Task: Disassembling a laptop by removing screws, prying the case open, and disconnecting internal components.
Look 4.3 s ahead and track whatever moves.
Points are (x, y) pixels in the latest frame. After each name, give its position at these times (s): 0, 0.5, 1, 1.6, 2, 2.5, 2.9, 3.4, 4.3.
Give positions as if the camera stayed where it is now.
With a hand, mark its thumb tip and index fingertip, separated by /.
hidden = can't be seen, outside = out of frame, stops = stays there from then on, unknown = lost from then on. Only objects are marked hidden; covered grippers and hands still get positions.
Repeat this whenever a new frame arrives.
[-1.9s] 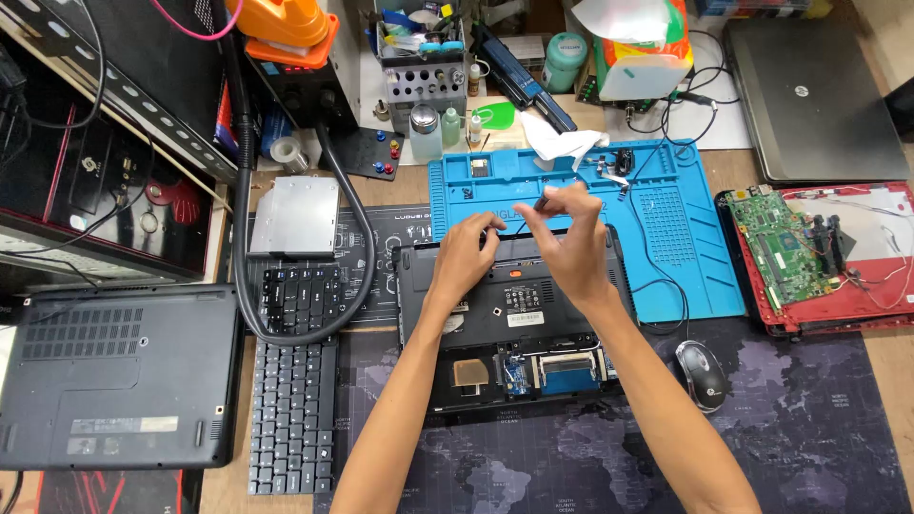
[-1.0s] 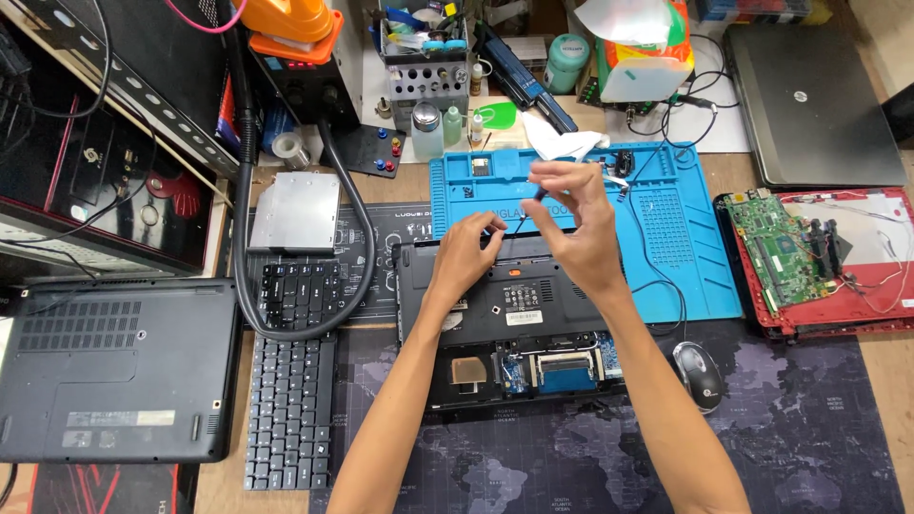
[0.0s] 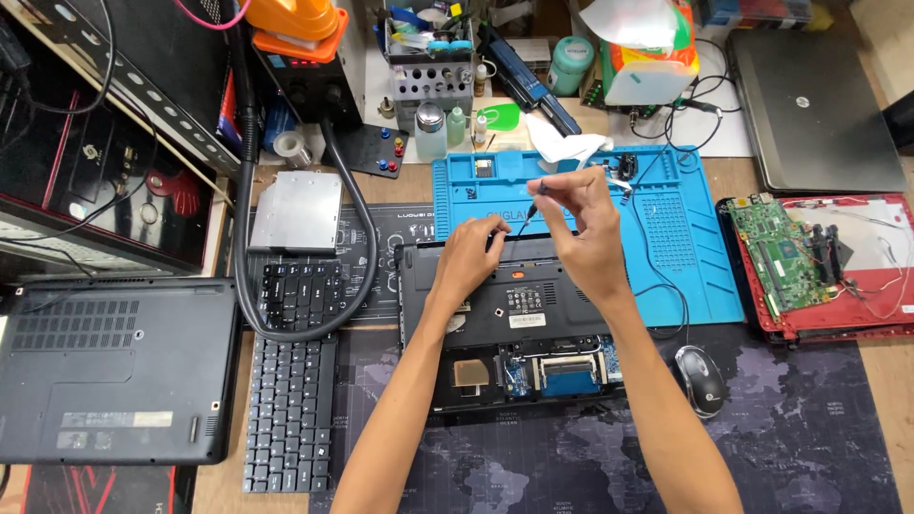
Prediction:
black precision screwdriver: (533, 210) (537, 208) (545, 197) (604, 223) (605, 229) (607, 226) (602, 228) (603, 225) (388, 224)
left hand: (502, 235)/(509, 235) (506, 237)/(509, 236) (510, 241)/(513, 233) (509, 222)/(504, 235) (486, 210)/(487, 211) (457, 190)/(452, 190) (438, 189)/(428, 199) (413, 272)/(392, 238) (406, 274)/(380, 241)
right hand: (537, 199)/(545, 187) (545, 193)/(561, 177) (548, 189)/(569, 158) (632, 206)/(666, 192) (628, 207)/(658, 189) (628, 207)/(659, 189) (628, 207)/(659, 190) (630, 208)/(664, 198) (393, 223)/(400, 192)

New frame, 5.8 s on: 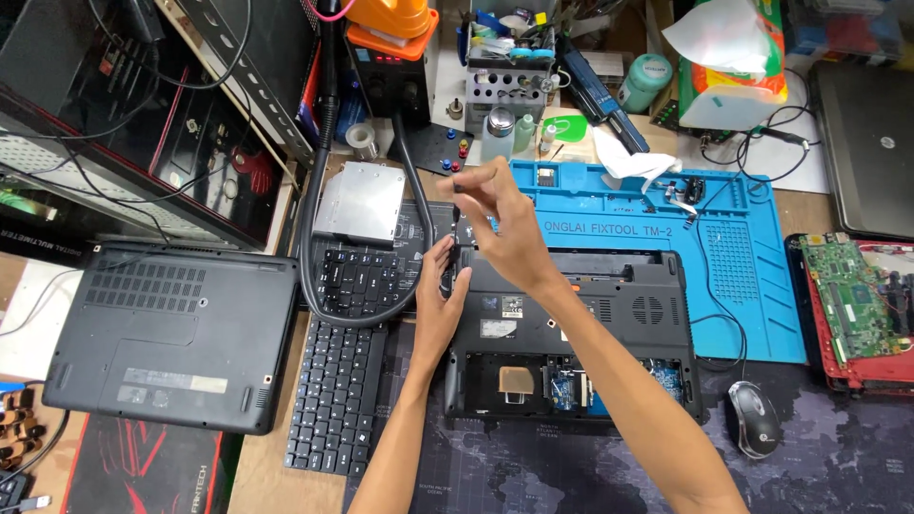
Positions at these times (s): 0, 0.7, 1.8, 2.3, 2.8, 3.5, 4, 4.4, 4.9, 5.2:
black precision screwdriver: (456, 217) (456, 214) (457, 224) (459, 228) (461, 225) (499, 210) (624, 232) (637, 251) stops
left hand: (468, 270)/(448, 236) (467, 270)/(450, 236) (466, 268)/(451, 236) (465, 267)/(451, 237) (457, 264)/(451, 238) (446, 260)/(453, 265) (454, 262)/(456, 269) (459, 264)/(466, 271) (524, 213)/(511, 222) (529, 194)/(525, 195)
right hand: (454, 200)/(456, 185) (443, 214)/(452, 190) (451, 212)/(451, 197) (453, 214)/(457, 199) (455, 214)/(461, 195) (499, 213)/(525, 177) (611, 229)/(598, 211) (624, 246)/(613, 227) stops

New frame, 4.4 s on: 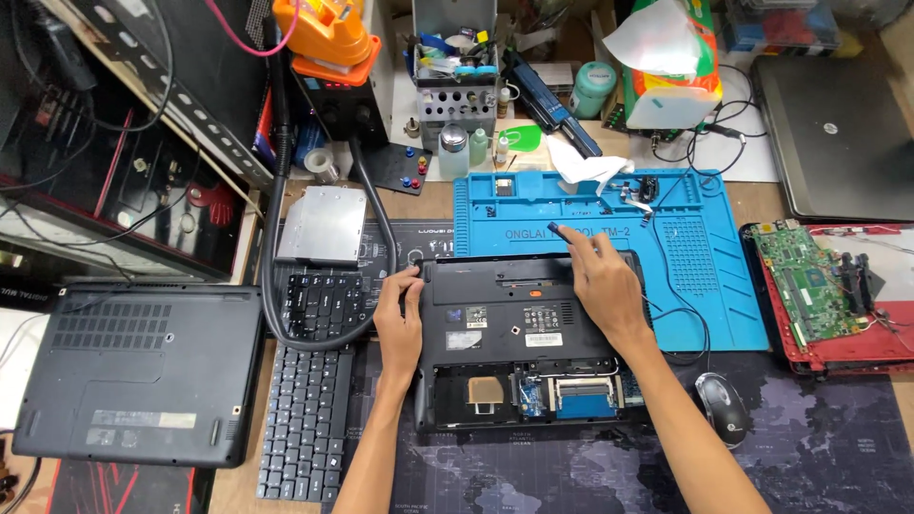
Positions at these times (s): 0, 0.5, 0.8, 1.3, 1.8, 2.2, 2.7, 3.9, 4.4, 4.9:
black precision screwdriver: (586, 254) (585, 253) (586, 251) (585, 251) (578, 256) (578, 253) (556, 206) (447, 119) (458, 109) (456, 105)
left hand: (414, 280)/(422, 286) (475, 225)/(464, 234) (486, 205)/(481, 207) (486, 205)/(490, 207) (473, 242)/(471, 241) (472, 241)/(465, 248) (471, 245)/(463, 251) stops
right hand: (574, 250)/(561, 233) (572, 247)/(562, 231) (572, 246)/(562, 230) (572, 247)/(562, 231) (561, 250)/(562, 238) (561, 253)/(558, 240) (549, 209)/(554, 193) (444, 113)/(427, 104) (459, 113)/(464, 102) (464, 105)/(464, 105)

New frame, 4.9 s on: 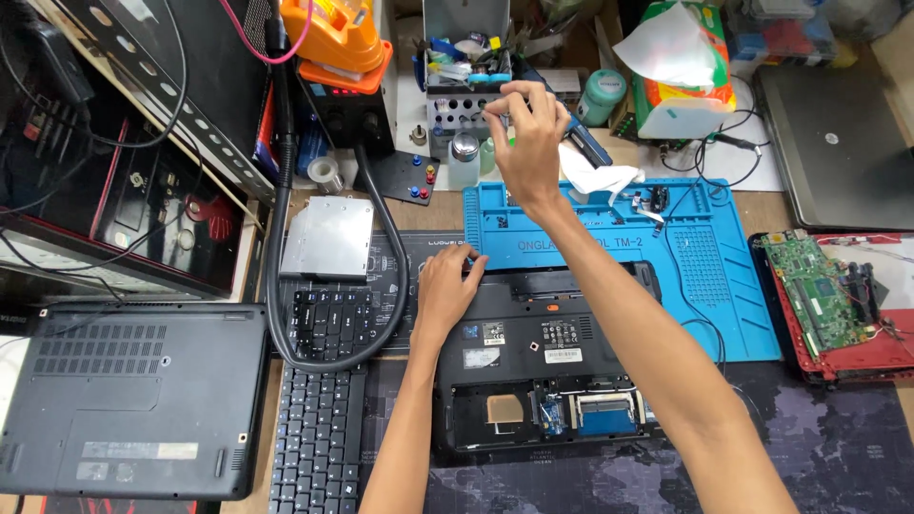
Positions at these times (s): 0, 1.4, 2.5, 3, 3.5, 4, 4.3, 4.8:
black laptop with open service bay: (553, 357) (556, 360) (547, 334) stops
metal tweezers: hidden hidden hidden hidden hidden (610, 351) (608, 365) (585, 379)
left hand: (484, 258)/(478, 268) (467, 358)/(452, 328) (445, 304)/(440, 282) (555, 358)/(555, 335) (563, 387)/(564, 398) (544, 349)/(545, 354) (548, 367)/(538, 374) (513, 383)/(527, 378)
right hand: (489, 115)/(490, 116) (658, 336)/(675, 325) (643, 316)/(659, 319) (579, 363)/(620, 289) (538, 411)/(545, 323) (597, 363)/(593, 338) (596, 363)/(590, 356) (572, 385)/(561, 376)

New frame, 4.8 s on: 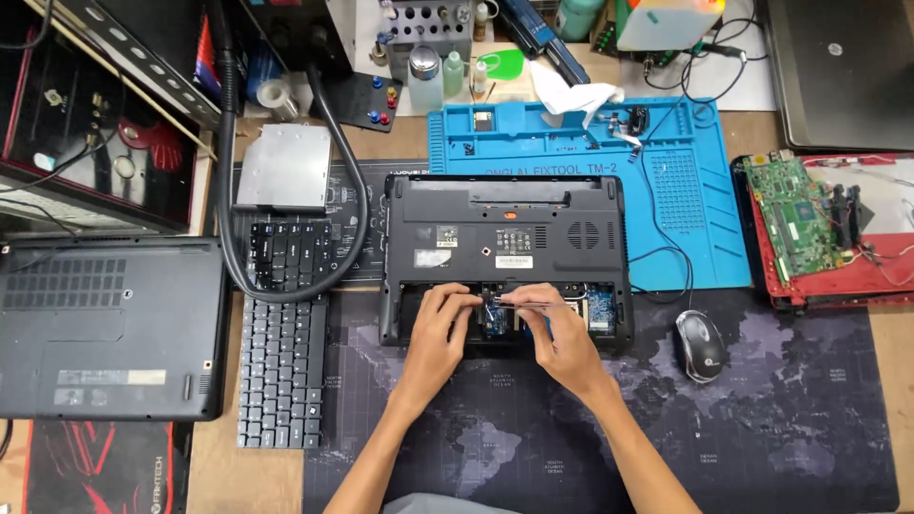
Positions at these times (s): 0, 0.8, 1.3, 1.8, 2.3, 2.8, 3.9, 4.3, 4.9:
metal tweezers: (536, 303) (549, 303) (543, 310) (548, 295) (548, 295) (545, 300) (552, 299) (559, 292) (554, 298)
left hand: (467, 309)/(480, 303) (501, 332)/(485, 308) (495, 327)/(485, 310) (496, 328)/(487, 309) (491, 324)/(486, 311) (493, 313)/(494, 313) (483, 302)/(488, 304) (485, 291)/(491, 296) (484, 293)/(491, 299)
right hand: (523, 308)/(511, 300) (536, 309)/(522, 304) (527, 315)/(512, 306) (532, 300)/(520, 297) (534, 301)/(522, 300) (529, 306)/(518, 304) (530, 303)/(521, 292) (536, 294)/(532, 286) (527, 299)/(539, 297)

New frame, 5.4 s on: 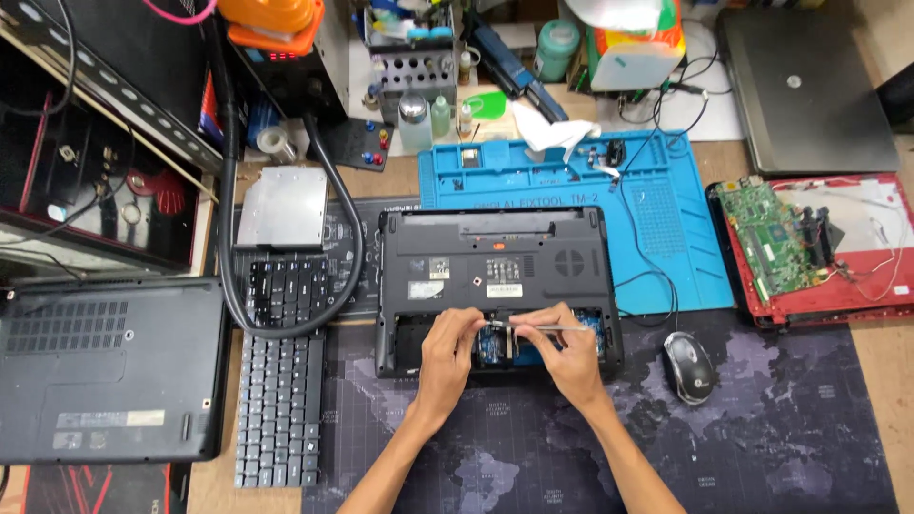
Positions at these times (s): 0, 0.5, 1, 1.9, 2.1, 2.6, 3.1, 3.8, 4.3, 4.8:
metal tweezers: (547, 327) (555, 329) (561, 325) (604, 262) (597, 252) (595, 224) (636, 245) (604, 297) (583, 323) (571, 323)
left hand: (479, 319)/(487, 323) (481, 329)/(485, 313) (415, 314)/(427, 304) (403, 321)/(395, 290) (398, 320)/(394, 289) (402, 323)/(404, 292) (428, 324)/(421, 301) (499, 319)/(508, 305) (513, 303)/(512, 303) (518, 304)/(517, 302)
right hand: (520, 327)/(531, 326) (527, 328)/(524, 327) (536, 325)/(542, 325) (606, 281)/(590, 311) (600, 264)/(591, 301) (601, 235)/(597, 272) (638, 260)/(619, 288) (593, 296)/(592, 291) (557, 317)/(568, 314) (554, 317)/(560, 321)

